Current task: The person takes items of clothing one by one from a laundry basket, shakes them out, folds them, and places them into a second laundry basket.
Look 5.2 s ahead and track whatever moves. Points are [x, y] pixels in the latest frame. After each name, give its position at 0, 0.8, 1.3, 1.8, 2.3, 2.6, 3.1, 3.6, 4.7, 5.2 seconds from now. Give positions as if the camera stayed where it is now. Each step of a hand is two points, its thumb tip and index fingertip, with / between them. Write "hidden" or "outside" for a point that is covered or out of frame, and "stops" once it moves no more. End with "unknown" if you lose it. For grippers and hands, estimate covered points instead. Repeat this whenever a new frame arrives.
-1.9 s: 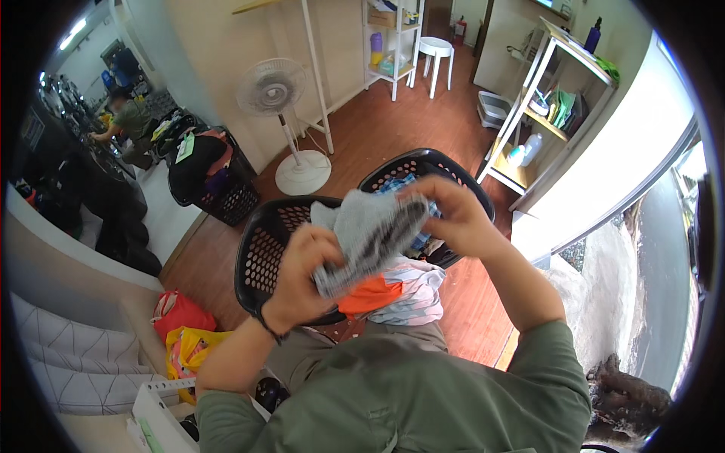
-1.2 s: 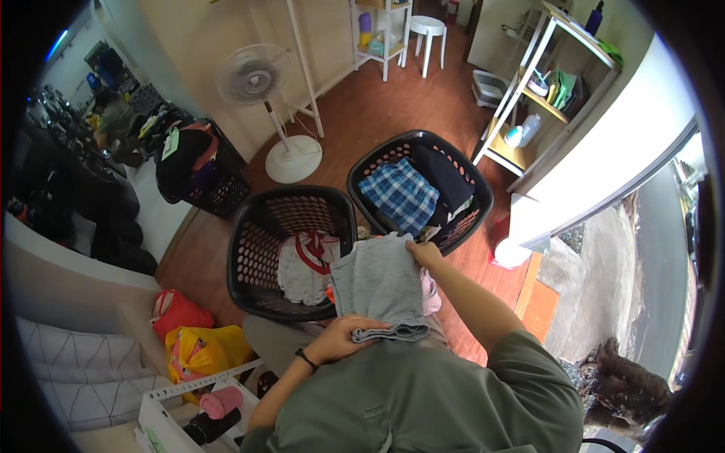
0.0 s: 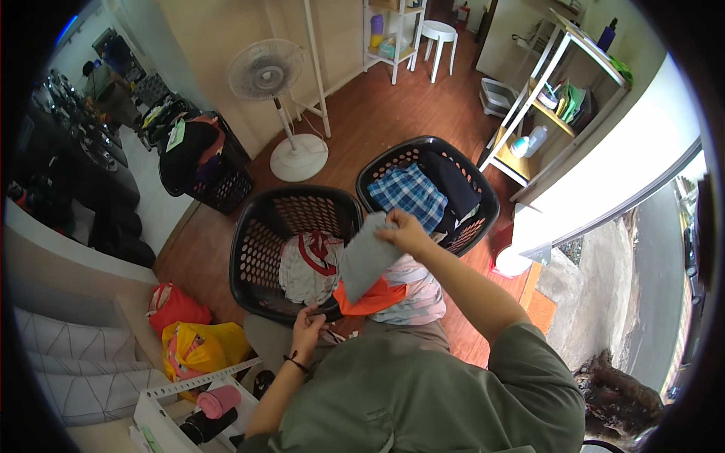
gray shorts: [369, 254] [405, 194] stops
orange and white jersey: [394, 294] [300, 248] [324, 270] [334, 268] [310, 282] [316, 253] [360, 285] [304, 151] [277, 278] [304, 406]
left hand: [324, 316]/[316, 304] [165, 219]/[179, 205] [339, 316]/[312, 264] [335, 296]/[327, 279] [312, 267]/[309, 270] [265, 247]/[262, 246] [407, 369]/[421, 349] [328, 260]/[327, 249] [225, 284]/[225, 263] [82, 329]/[84, 303]
right hand: [379, 235]/[388, 230] [395, 275]/[391, 258] [316, 213]/[308, 216] [324, 232]/[324, 233] [322, 268]/[320, 262] [370, 198]/[363, 200] [313, 222]/[309, 213] [307, 192]/[299, 176] [367, 269]/[351, 255] [532, 117]/[514, 116]

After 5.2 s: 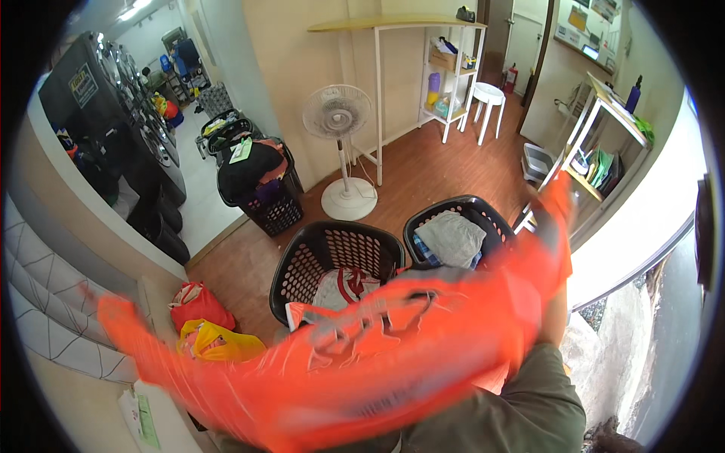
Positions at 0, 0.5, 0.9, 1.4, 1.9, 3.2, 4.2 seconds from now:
orange and white jersey: [368, 357] [360, 305] [370, 313] [355, 274] [363, 313] [362, 339] [349, 301]
left hand: [121, 285]/[131, 265] [287, 342]/[295, 335] [344, 337]/[345, 315] [265, 266]/[264, 252] [194, 359]/[184, 349] [266, 329]/[270, 334] [197, 361]/[191, 352]
right hand: [553, 181]/[539, 179] [427, 296]/[426, 292] [357, 336]/[347, 311] [448, 218]/[434, 197] [547, 246]/[548, 247] [457, 289]/[454, 285] [491, 251]/[490, 245]

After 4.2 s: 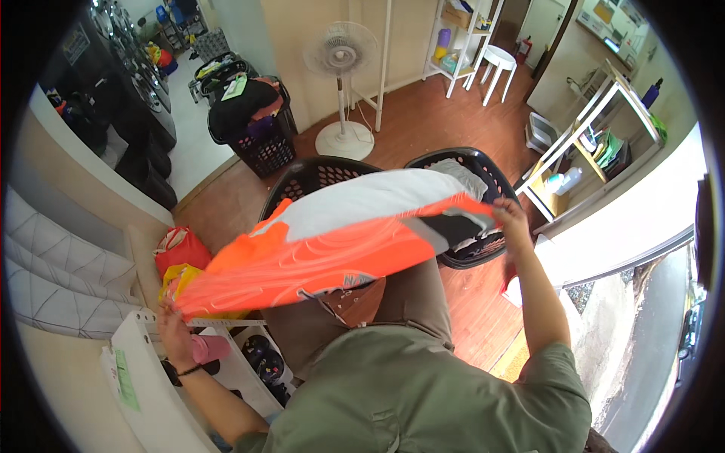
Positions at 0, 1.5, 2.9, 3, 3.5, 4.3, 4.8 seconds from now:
orange and white jersey: [340, 240] [343, 281] [356, 301] [354, 300] [343, 307] [377, 270] [394, 266]
left hand: [174, 308]/[168, 299] [246, 311]/[247, 305] [241, 347]/[243, 338] [251, 337]/[251, 331] [259, 323]/[269, 325] [353, 273]/[353, 247] [344, 276]/[337, 251]
right hand: [494, 206]/[493, 199] [300, 294]/[297, 291] [479, 264]/[474, 258] [465, 266]/[464, 260] [421, 262]/[412, 268] [422, 257]/[418, 255] [407, 249]/[407, 242]

